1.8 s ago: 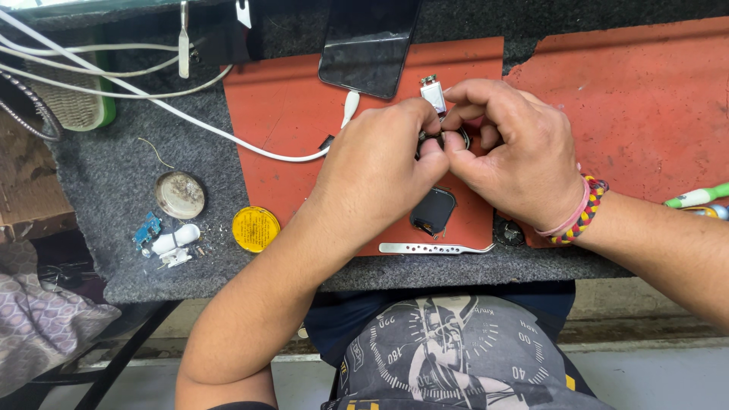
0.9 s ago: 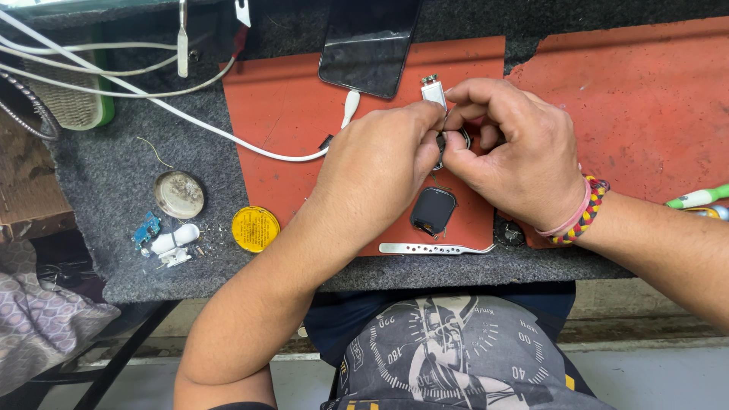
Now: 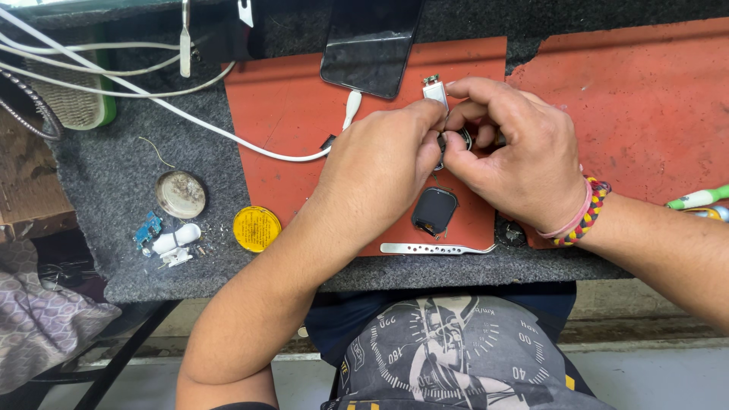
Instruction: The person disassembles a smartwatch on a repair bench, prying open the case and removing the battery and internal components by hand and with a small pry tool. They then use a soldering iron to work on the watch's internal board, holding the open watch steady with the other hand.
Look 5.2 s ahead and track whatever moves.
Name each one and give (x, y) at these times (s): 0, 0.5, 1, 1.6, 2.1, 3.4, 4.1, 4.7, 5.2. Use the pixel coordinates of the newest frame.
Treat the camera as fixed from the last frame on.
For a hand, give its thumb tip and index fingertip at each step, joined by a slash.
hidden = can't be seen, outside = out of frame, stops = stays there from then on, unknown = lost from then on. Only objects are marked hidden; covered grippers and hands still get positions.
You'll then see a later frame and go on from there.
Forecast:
left hand: (435, 141)/(438, 127) (430, 139)/(438, 124) (433, 138)/(430, 131) (435, 136)/(435, 127) (433, 137)/(437, 126) (430, 140)/(430, 131) (416, 130)/(425, 120) (405, 109)/(414, 102) (424, 129)/(416, 120)
right hand: (451, 136)/(450, 89) (452, 134)/(449, 86) (449, 133)/(450, 92) (447, 134)/(453, 102) (449, 132)/(450, 101) (447, 133)/(455, 104) (459, 139)/(463, 106) (444, 178)/(463, 96) (453, 185)/(469, 84)

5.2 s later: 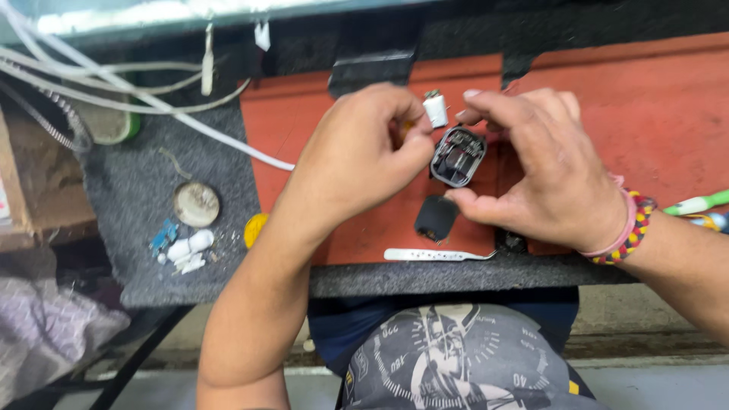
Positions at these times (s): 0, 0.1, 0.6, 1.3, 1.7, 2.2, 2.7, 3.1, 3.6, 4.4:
open smartwatch case: (458, 157) (461, 157) (475, 176) (486, 163) (489, 158) (490, 152) (492, 146) (490, 153) (482, 163) (485, 164)
small piece of amber tape: (407, 126) (424, 126) hidden hidden hidden (428, 128) hidden hidden hidden hidden
left hand: (426, 140)/(418, 132) (424, 144)/(413, 141) (407, 155)/(413, 170) (445, 155)/(461, 146) (422, 143)/(449, 147) (422, 145)/(429, 158) (395, 133)/(384, 170) (472, 164)/(478, 139) (470, 172)/(486, 138) (475, 175)/(487, 147)
right hand: (455, 194)/(468, 98) (465, 194)/(478, 97) (473, 214)/(497, 125) (483, 197)/(513, 112) (482, 194)/(517, 111) (487, 181)/(513, 107) (489, 180)/(514, 92) (494, 177)/(510, 105) (494, 164)/(505, 135) (493, 166)/(508, 137)

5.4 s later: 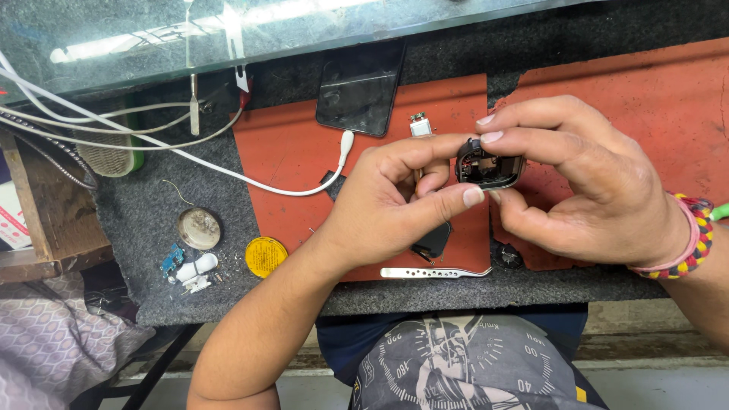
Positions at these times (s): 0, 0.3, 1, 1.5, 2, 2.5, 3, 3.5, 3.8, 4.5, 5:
open smartwatch case: (490, 164) (500, 186) (491, 188) (498, 197) (503, 202) (500, 197) (488, 196) (466, 137) (453, 137) (449, 173) (449, 173)
small piece of amber tape: hidden hidden (424, 189) (431, 195) (435, 200) (427, 195) (417, 191) (407, 172) (404, 163) (393, 140) hidden
left hand: (473, 198)/(485, 143) (458, 190)/(487, 165) (466, 207)/(501, 164) (474, 213)/(506, 170) (483, 219)/(511, 173) (474, 215)/(507, 164) (459, 220)/(500, 160) (432, 136)/(460, 145) (428, 131)/(449, 144) (425, 133)/(428, 110) (399, 138)/(435, 122)
right hand: (499, 190)/(491, 139) (516, 221)/(496, 151) (490, 216)/(503, 187) (487, 212)/(495, 191) (489, 218)/(497, 196) (483, 216)/(512, 177) (486, 206)/(544, 146) (488, 166)/(490, 154) (516, 130)/(515, 109) (564, 81)/(572, 73) unknown

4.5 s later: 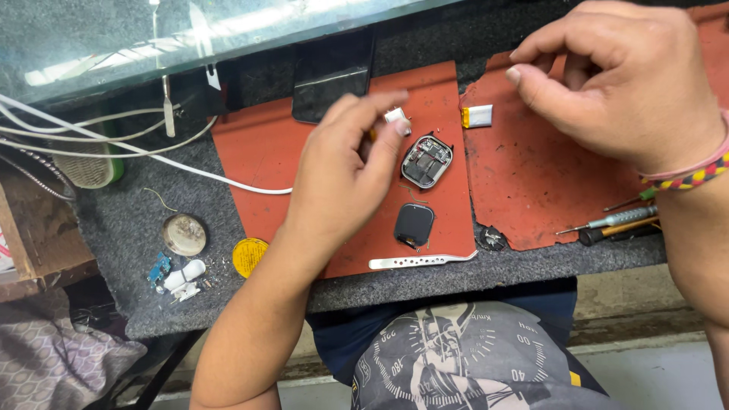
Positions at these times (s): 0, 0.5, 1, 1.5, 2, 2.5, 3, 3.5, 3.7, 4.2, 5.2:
curved metal tweezers: (423, 261) (423, 261) (423, 261) (423, 261) (415, 263) (558, 185) (515, 189) (513, 187) (512, 189) (527, 184) (510, 193)
left hand: (401, 125)/(404, 103) (377, 131)/(411, 114) (413, 189)/(432, 113) (435, 189)/(431, 119) (445, 191)/(436, 119) (447, 195)/(435, 127) (449, 202)/(435, 135) (452, 201)/(435, 141) (453, 201)/(435, 138) (456, 199)/(436, 142) (446, 204)/(428, 138)

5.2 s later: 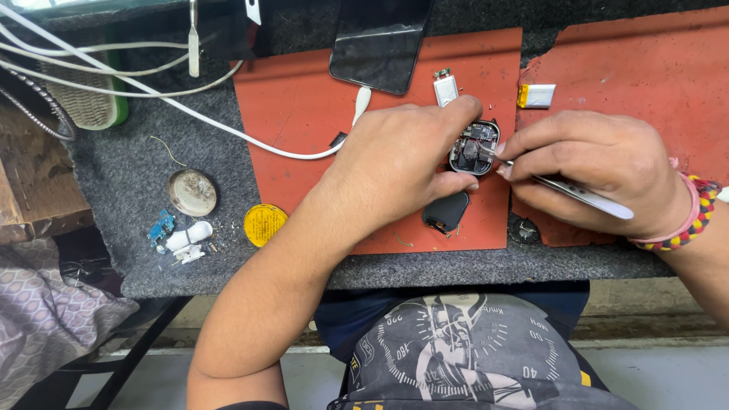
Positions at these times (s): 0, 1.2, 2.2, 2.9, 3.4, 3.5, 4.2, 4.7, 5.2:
curved metal tweezers: (558, 184) (605, 157) (558, 127) (563, 124) (552, 137) (552, 139) (563, 135) (540, 129) (597, 95)
left hand: (473, 190)/(465, 116) (470, 188)/(468, 112) (464, 181)/(470, 103) (462, 175)/(475, 100) (463, 174)/(477, 98) (464, 175)/(476, 99) (465, 178)/(486, 95) (469, 177)/(480, 102) (468, 175)/(480, 100)
right hand: (519, 183)/(518, 170) (546, 141)/(549, 137) (505, 141)/(514, 123) (521, 142)/(517, 124) (504, 153)/(506, 132) (504, 153)/(504, 133) (509, 146)/(510, 128) (491, 144)/(497, 130) (539, 117)/(528, 105)

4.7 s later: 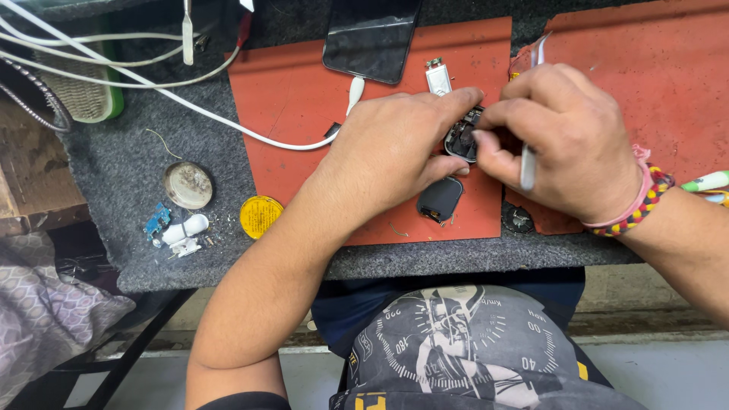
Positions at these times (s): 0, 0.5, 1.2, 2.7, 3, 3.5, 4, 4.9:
curved metal tweezers: (532, 120) (586, 85) (541, 95) (548, 141) (579, 132) (646, 102) (600, 30) (601, 27)
silver battery with yellow end: (515, 76) (515, 76) (515, 76) (515, 76) (515, 76) (515, 76) (515, 76) (535, 117)
left hand: (464, 169)/(473, 94) (463, 168)/(473, 92) (464, 166)/(473, 89) (463, 180)/(459, 105) (459, 179)/(458, 103) (451, 173)/(456, 93) (453, 107)/(465, 68) (441, 113)/(480, 81)
right hand: (485, 135)/(490, 121) (532, 108)/(521, 96) (506, 117)/(512, 110) (512, 163)/(506, 139) (528, 138)/(529, 128) outside/(645, 103) (602, 64)/(629, 49) (523, 131)/(535, 110)

